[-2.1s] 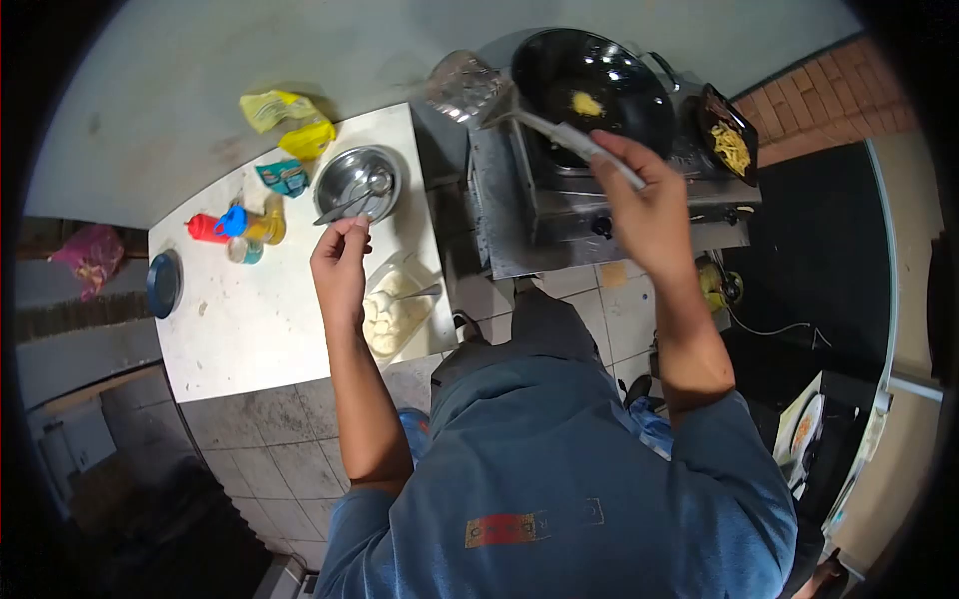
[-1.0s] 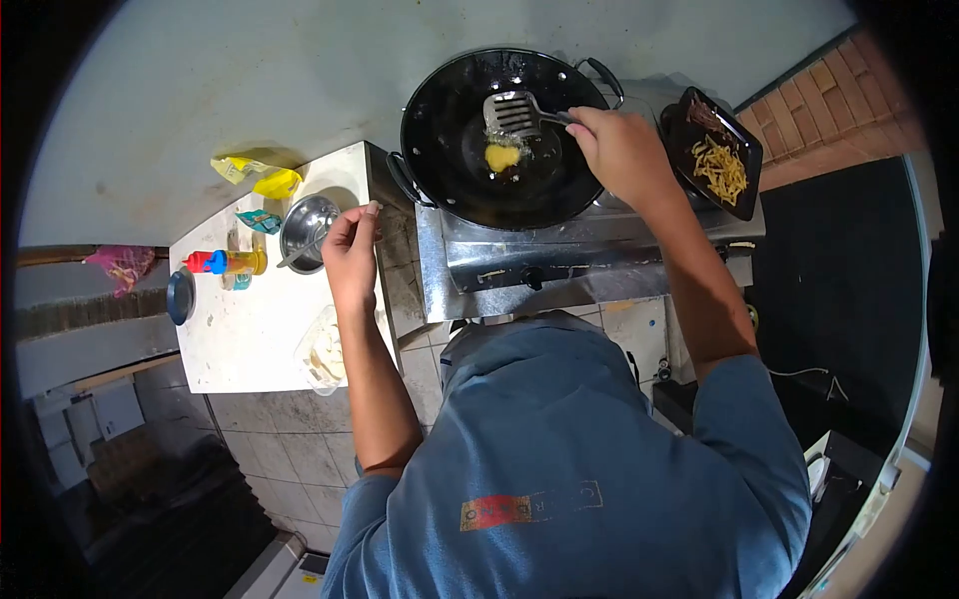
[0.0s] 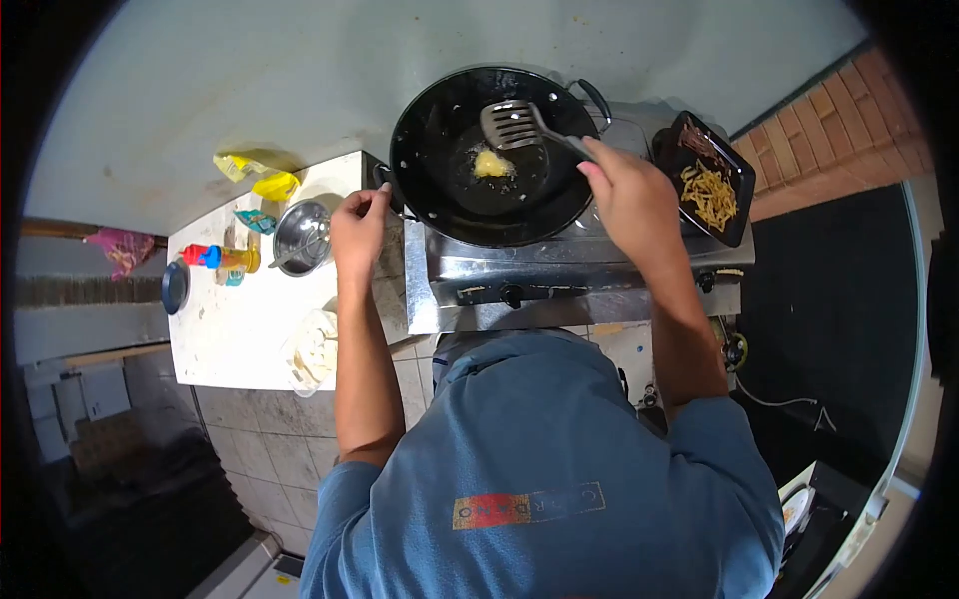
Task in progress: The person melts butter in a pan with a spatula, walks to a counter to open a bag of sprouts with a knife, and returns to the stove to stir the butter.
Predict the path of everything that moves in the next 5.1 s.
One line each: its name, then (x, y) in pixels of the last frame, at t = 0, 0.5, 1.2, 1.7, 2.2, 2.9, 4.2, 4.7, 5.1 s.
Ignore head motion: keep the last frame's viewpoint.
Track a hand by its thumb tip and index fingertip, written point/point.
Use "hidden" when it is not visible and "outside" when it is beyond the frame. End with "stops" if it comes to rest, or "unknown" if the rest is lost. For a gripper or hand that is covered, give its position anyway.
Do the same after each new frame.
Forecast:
metal slotted spatula: (554, 136) (576, 124) (568, 116) (555, 146) (568, 136) (563, 127) (575, 117) (577, 128) (564, 136)
left hand: (385, 187)/(383, 200) (380, 199)/(382, 208) (371, 199)/(372, 209) (377, 191)/(377, 203) (375, 188)/(377, 200) (370, 195)/(372, 203) (366, 195)/(368, 204) (360, 179)/(363, 186) (362, 180)/(364, 187)
right hand: (587, 168)/(589, 146) (598, 125)/(604, 125) (592, 126)/(600, 130) (577, 164)/(579, 150) (581, 148)/(584, 142) (580, 113)/(587, 116) (591, 95)/(596, 93) (592, 109)/(598, 109) (573, 123)/(584, 119)

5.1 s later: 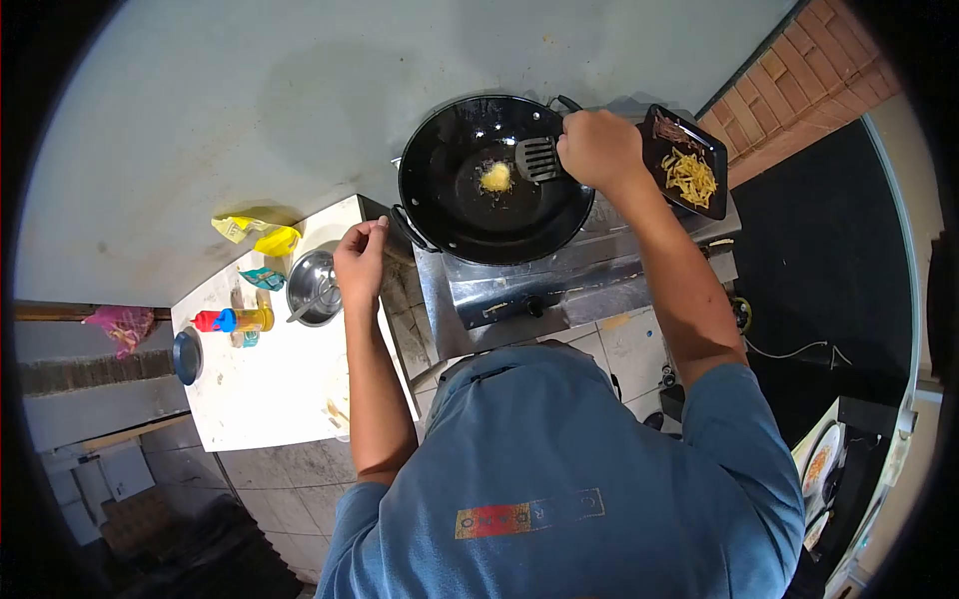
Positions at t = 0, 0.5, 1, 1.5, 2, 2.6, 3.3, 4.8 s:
metal slotted spatula: (559, 153) (543, 163) (550, 153) (568, 179) (564, 211) (561, 205) (561, 205) hidden
left hand: (383, 221)/(384, 228) (377, 223)/(378, 229) (375, 225)/(377, 231) (375, 220)/(376, 227) (383, 218)/(383, 226) (365, 280)/(369, 286) (389, 591)/(392, 587) outside
right hand: (570, 140)/(577, 135) (559, 148)/(565, 149) (564, 142)/(569, 141) (605, 200)/(594, 179) (613, 251)/(618, 205) (569, 213)/(572, 189) (398, 535)/(386, 528) outside

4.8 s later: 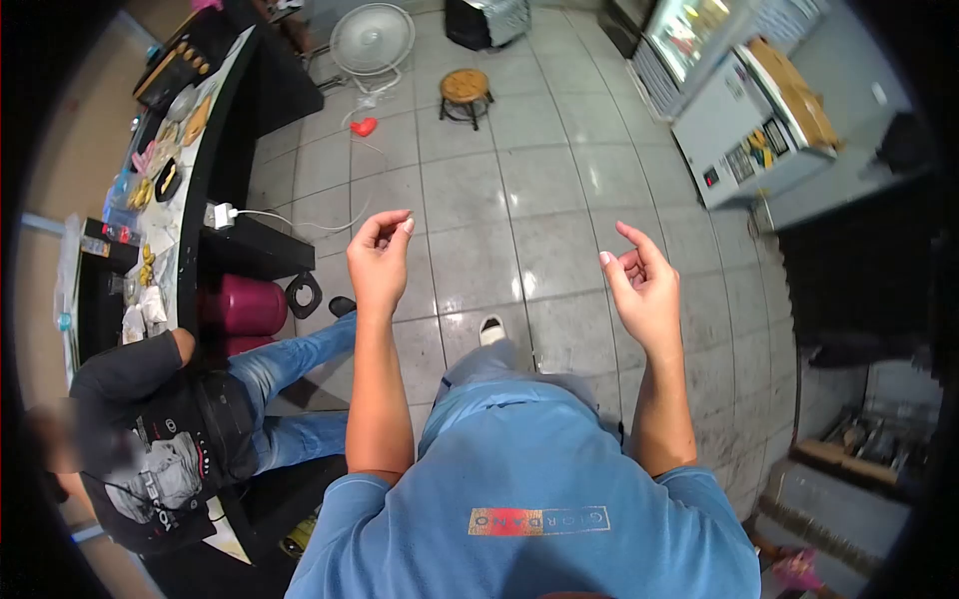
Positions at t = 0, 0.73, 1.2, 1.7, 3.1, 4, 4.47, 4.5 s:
clear plastic bag of bean sprouts: hidden (165, 155) (165, 155) (165, 155) (154, 139) (156, 150) stops
left hand: (407, 223)/(405, 217) (244, 100)/(246, 103) (194, 112)/(196, 115) (166, 135)/(163, 143) (143, 154)/(142, 156) stops
right hand: (607, 260)/(617, 234) (344, 35)/(345, 29) (259, 46)/(259, 44) (215, 65)/(215, 66) (153, 131)/(148, 134) (170, 147)/(163, 156) (170, 167)/(164, 174) (169, 167)/(165, 175)

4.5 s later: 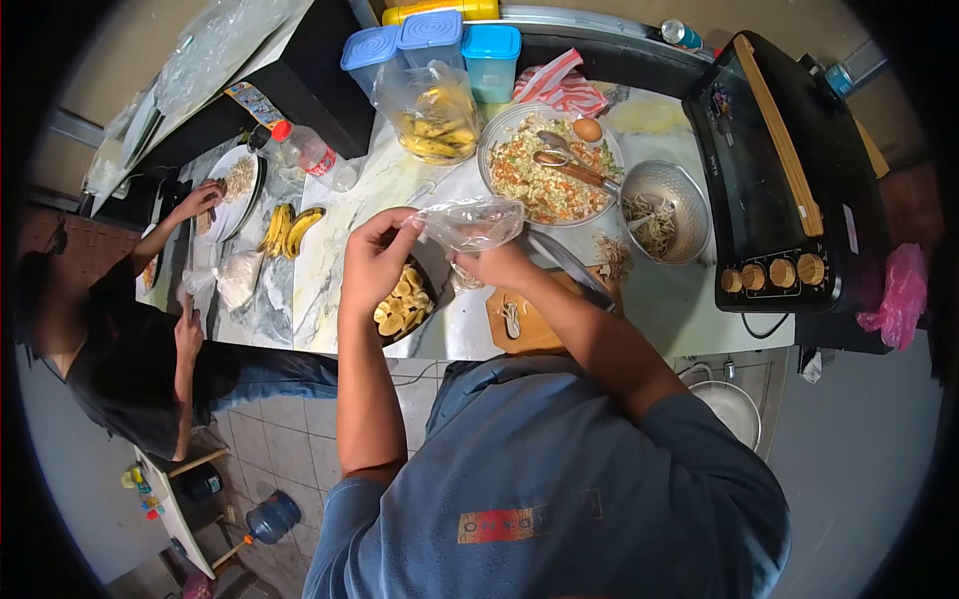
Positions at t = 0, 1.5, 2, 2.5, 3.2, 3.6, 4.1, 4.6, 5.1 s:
clear plastic bag of bean sprouts: (472, 234) (575, 267) (608, 280) (609, 278) (610, 276) (604, 277) (605, 277) (604, 277) (616, 275)
left hand: (421, 222)/(424, 219) (485, 253)/(483, 237) (508, 324)/(516, 299) (508, 325)/(508, 309) (527, 307)/(515, 301) (514, 321)/(507, 306) (509, 326)/(508, 309) (507, 321)/(500, 314) (521, 310)/(520, 301)
right hand: (451, 264)/(453, 231) (597, 276)/(583, 265) (630, 289)/(623, 268) (626, 281)/(613, 265) (627, 278)/(615, 260) (622, 275)/(609, 261) (623, 280)/(610, 267) (622, 279)/(610, 266) (634, 280)/(621, 265)

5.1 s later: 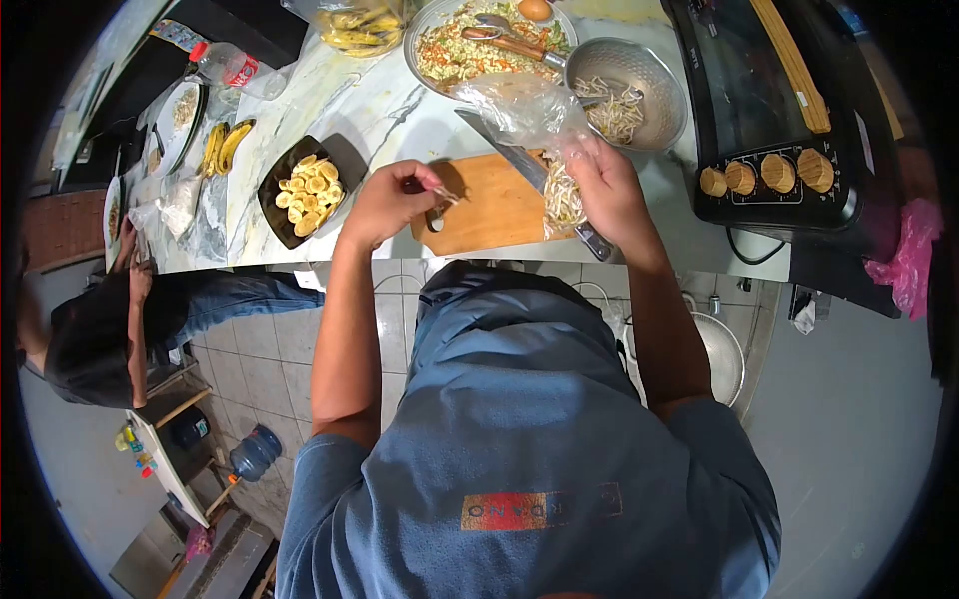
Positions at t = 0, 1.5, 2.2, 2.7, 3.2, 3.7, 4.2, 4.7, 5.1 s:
clear plastic bag of bean sprouts: (548, 148) (540, 149) (552, 136) (581, 133) (587, 127) (580, 122) (533, 112) (377, 87) (344, 74)
small bunch of loose bean sprouts: (448, 196) (476, 185) (471, 189) (475, 188) (477, 187) (465, 182) (422, 145) (232, 125) hidden
left hand: (437, 195)/(437, 185) (427, 215)/(433, 204) (450, 200)/(453, 187) (472, 203)/(481, 169) (478, 195)/(469, 182) (466, 192)/(457, 180) (418, 149)/(413, 146) (225, 126)/(224, 128) (163, 106)/(169, 115)
right hand: (572, 153)/(557, 136) (561, 146)/(547, 134) (572, 144)/(553, 133) (602, 146)/(583, 130) (606, 139)/(586, 119) (600, 132)/(577, 116) (558, 122)/(538, 105) (388, 97)/(378, 88) (346, 85)/(341, 74)

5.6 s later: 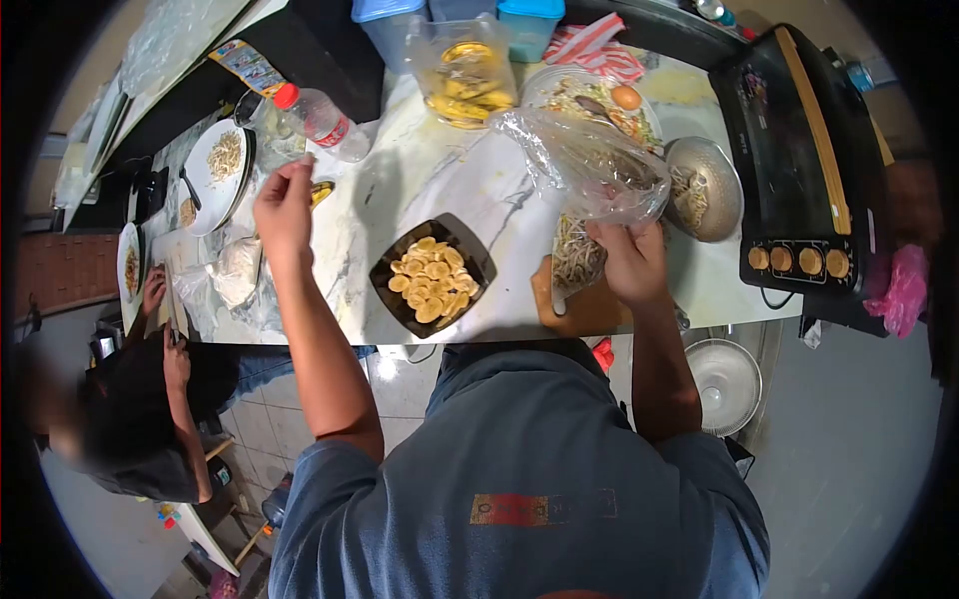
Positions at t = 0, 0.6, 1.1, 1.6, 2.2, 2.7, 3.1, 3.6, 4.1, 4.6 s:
clear plastic bag of bean sprouts: (587, 195) (722, 291) (663, 268) (636, 277) (623, 289) (621, 287) (614, 291) (626, 286) (621, 281) (618, 280)
left hand: (306, 160)/(311, 166) (733, 294)/(726, 271) (640, 238)/(643, 226) (620, 301)/(678, 256) (598, 267)/(595, 263) (603, 291)/(600, 283) (602, 294)/(604, 292) (609, 281)/(609, 282) (604, 287)/(608, 269) (604, 290)/(599, 271)
right hand: (600, 215)/(586, 198) (706, 313)/(713, 272) (668, 301)/(658, 282) (625, 287)/(621, 278) (642, 272)/(635, 245) (640, 252)/(629, 238) (630, 262)/(627, 239) (613, 285)/(614, 255) (621, 287)/(618, 262) (620, 293)/(621, 263)

